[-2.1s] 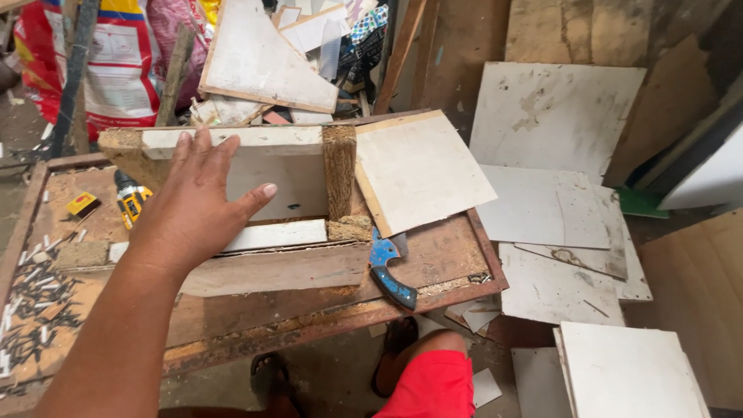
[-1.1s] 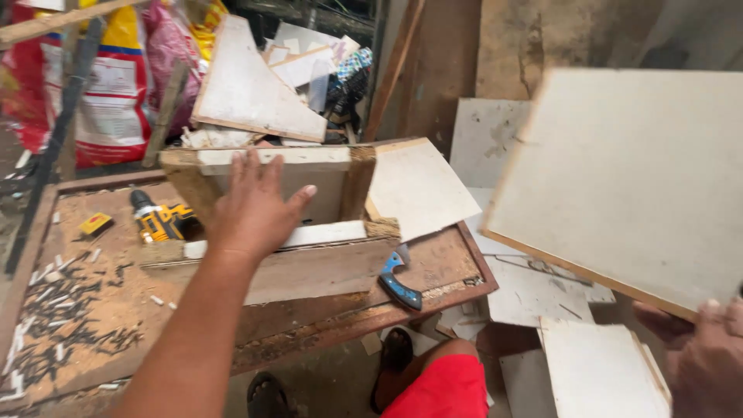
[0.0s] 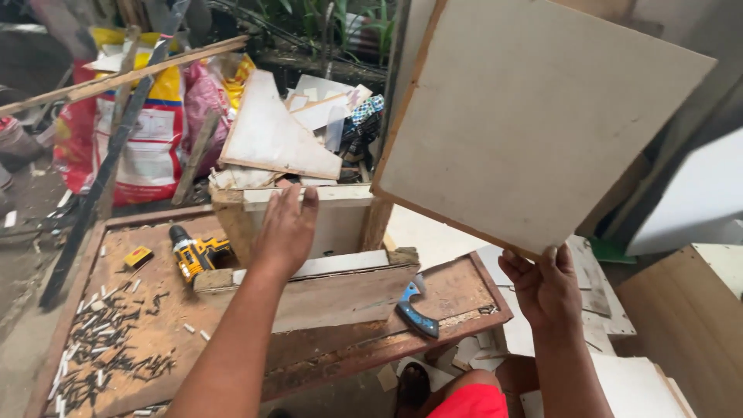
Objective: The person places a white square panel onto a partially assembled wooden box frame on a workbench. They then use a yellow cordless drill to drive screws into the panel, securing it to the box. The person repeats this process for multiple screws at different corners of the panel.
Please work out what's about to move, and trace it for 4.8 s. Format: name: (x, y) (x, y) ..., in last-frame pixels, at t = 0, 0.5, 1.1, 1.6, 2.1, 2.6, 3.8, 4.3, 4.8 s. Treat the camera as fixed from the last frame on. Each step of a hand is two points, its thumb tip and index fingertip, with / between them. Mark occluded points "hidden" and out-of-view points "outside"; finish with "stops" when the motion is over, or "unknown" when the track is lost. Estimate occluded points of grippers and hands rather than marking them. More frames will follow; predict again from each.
white square panel: (528, 122) (537, 123) (428, 66) (417, 68) (425, 180) (426, 231) (370, 216) (376, 231) (378, 224)
wooden box side with battens: (308, 221) (311, 218) (309, 219) (310, 217) (281, 222) (275, 218) (235, 215) (263, 220) (261, 211)
left hand: (311, 182)/(299, 186) (316, 178)/(299, 185) (336, 224)/(305, 183) (339, 222)/(305, 180) (286, 174)/(283, 187) (275, 174)/(273, 175) (273, 185)/(286, 191) (235, 181)/(237, 175) (253, 198)/(215, 178)
right hand: (554, 248)/(551, 234) (550, 243)/(549, 228) (498, 165)/(495, 152) (492, 163)/(488, 150) (523, 230)/(517, 217) (504, 302)/(488, 285) (477, 278)/(465, 275) (489, 277)/(457, 273) (484, 287)/(453, 269)

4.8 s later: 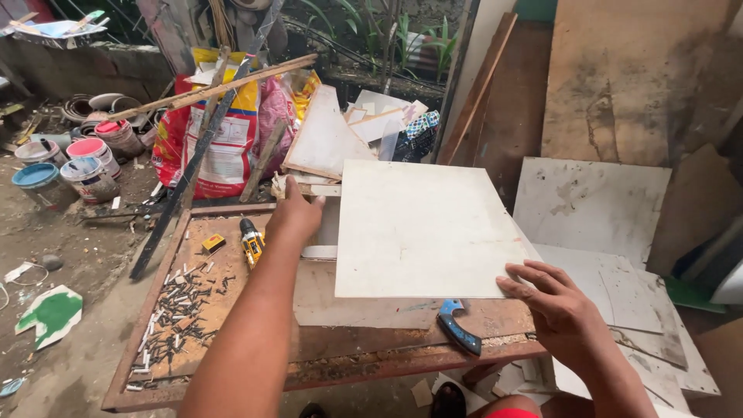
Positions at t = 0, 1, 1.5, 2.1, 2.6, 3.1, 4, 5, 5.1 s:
white square panel: (430, 230) (395, 206) (398, 180) (366, 201) (367, 198) (365, 201) (363, 219) (370, 212) (369, 212)
wooden box side with battens: (323, 209) (298, 216) (287, 216) hidden hidden (281, 202) hidden (281, 195) (279, 192)
left hand: (317, 197)/(287, 177) (295, 174)/(286, 193) (266, 155)/(288, 186) (271, 158)/(297, 178) (314, 194)/(299, 188) (295, 203)/(292, 185) (296, 180)/(292, 168) (295, 192)/(288, 176) (292, 194)/(281, 174)
right hand: (533, 302)/(501, 281) (469, 228)/(470, 212) (474, 210)/(473, 192) (443, 213)/(449, 202) (438, 224)/(455, 206) (436, 223)/(453, 205) (450, 240)/(458, 216) stops

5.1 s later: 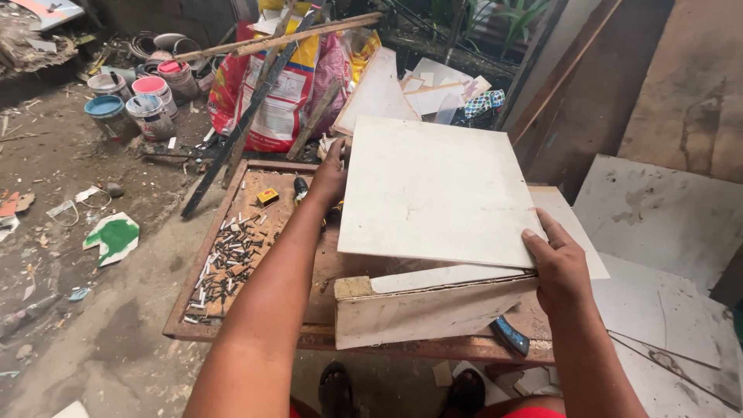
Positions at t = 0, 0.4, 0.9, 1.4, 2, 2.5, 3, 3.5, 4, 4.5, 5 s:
wooden box side with stained plywood face: (430, 308) (443, 314) (432, 299) (431, 305) (430, 300) (439, 294) (448, 294) (441, 298) (441, 299) (450, 295) (435, 294)
left hand: (359, 160)/(350, 138) (354, 308)/(342, 253) (347, 264)/(342, 241) (358, 249)/(352, 226) (343, 220)/(354, 226) (343, 224)/(345, 200) (338, 225)/(347, 208) (309, 226)/(342, 206) (344, 228)/(345, 204) (344, 227)/(346, 207) (509, 278)/(516, 234)
right hand: (528, 233)/(540, 210) (529, 231)/(530, 211) (523, 229)/(530, 205) (523, 228)/(533, 204) (531, 224)/(532, 204) (540, 256)/(536, 224) (518, 264)/(527, 232) (521, 262)/(524, 236) (521, 261)/(524, 238) (497, 272)/(520, 240) (493, 282)/(517, 245)

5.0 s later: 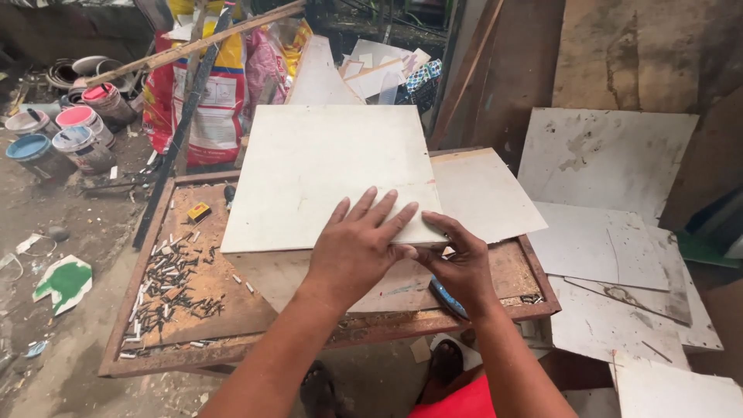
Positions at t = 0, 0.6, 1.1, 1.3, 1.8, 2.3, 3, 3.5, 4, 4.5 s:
wooden box side with stained plywood face: (325, 282) (291, 275) (290, 279) (295, 280) (324, 285) (336, 282) (344, 282) (346, 280) (342, 281) (339, 281)
left hand: (413, 251)/(414, 205) (415, 250)/(416, 216) (415, 251)/(418, 218) (415, 249)/(418, 216) (413, 247)/(414, 209) (233, 228)/(228, 206) (236, 238)/(262, 243) (238, 234)/(257, 242) (247, 224)/(253, 241) (251, 227)/(258, 233)
right hand: (406, 256)/(424, 215) (432, 248)/(443, 204) (443, 243)/(442, 212) (444, 240)/(443, 210) (441, 236)/(434, 222) (442, 235)/(436, 221) (442, 230)/(435, 215) stops

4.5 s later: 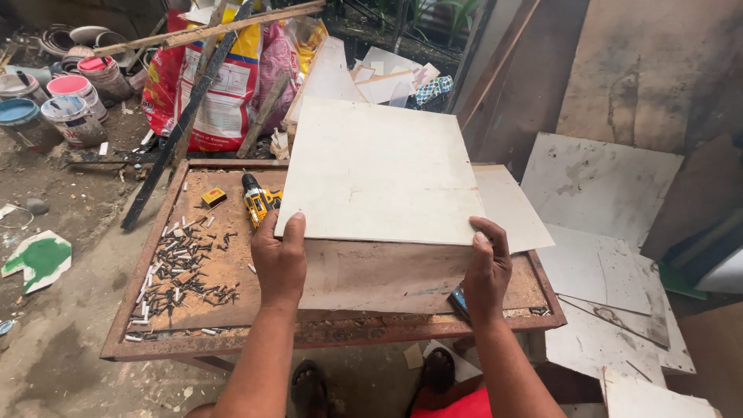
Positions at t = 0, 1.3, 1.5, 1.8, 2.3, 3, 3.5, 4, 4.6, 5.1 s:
left hand: (301, 215)/(304, 222) (317, 217)/(303, 207) (316, 216)/(302, 207) (316, 216)/(302, 206) (314, 219)/(303, 209) (316, 219)/(302, 212) (314, 219)/(303, 214) (252, 218)/(305, 214) (322, 216)/(303, 211) (274, 223)/(274, 187)
right hand: (482, 234)/(474, 220) (481, 235)/(473, 220) (479, 235)/(471, 220) (456, 247)/(463, 212) (467, 235)/(476, 207) (471, 233)/(476, 206) (471, 233)/(476, 207) (473, 232)/(474, 207) (437, 242)/(439, 218) (409, 255)/(411, 235)

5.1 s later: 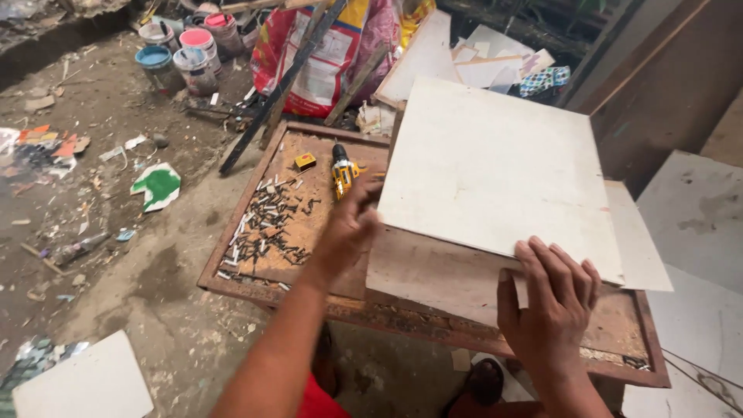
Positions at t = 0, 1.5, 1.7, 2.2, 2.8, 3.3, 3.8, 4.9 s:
white square panel: (497, 178) (502, 184) (501, 185) (499, 175) (497, 173) (499, 175) (517, 203) (508, 176)
yellow cordless drill: (346, 173) (346, 173) (359, 174) (353, 180) (316, 148) (401, 33) (537, 146) (542, 171)
left hand: (380, 208)/(378, 167) (329, 162)/(339, 157) (364, 162)/(361, 163) (369, 200)/(357, 178) (326, 165)/(311, 163) (376, 96)/(371, 54) (522, 160)/(521, 146) (429, 186)/(454, 175)
right hand: (507, 270)/(517, 249) (511, 289)/(526, 264) (511, 288)/(527, 266) (506, 280)/(521, 255) (504, 272)/(515, 249) (502, 274)/(513, 247) (507, 278)/(517, 248) (504, 279)/(517, 242)

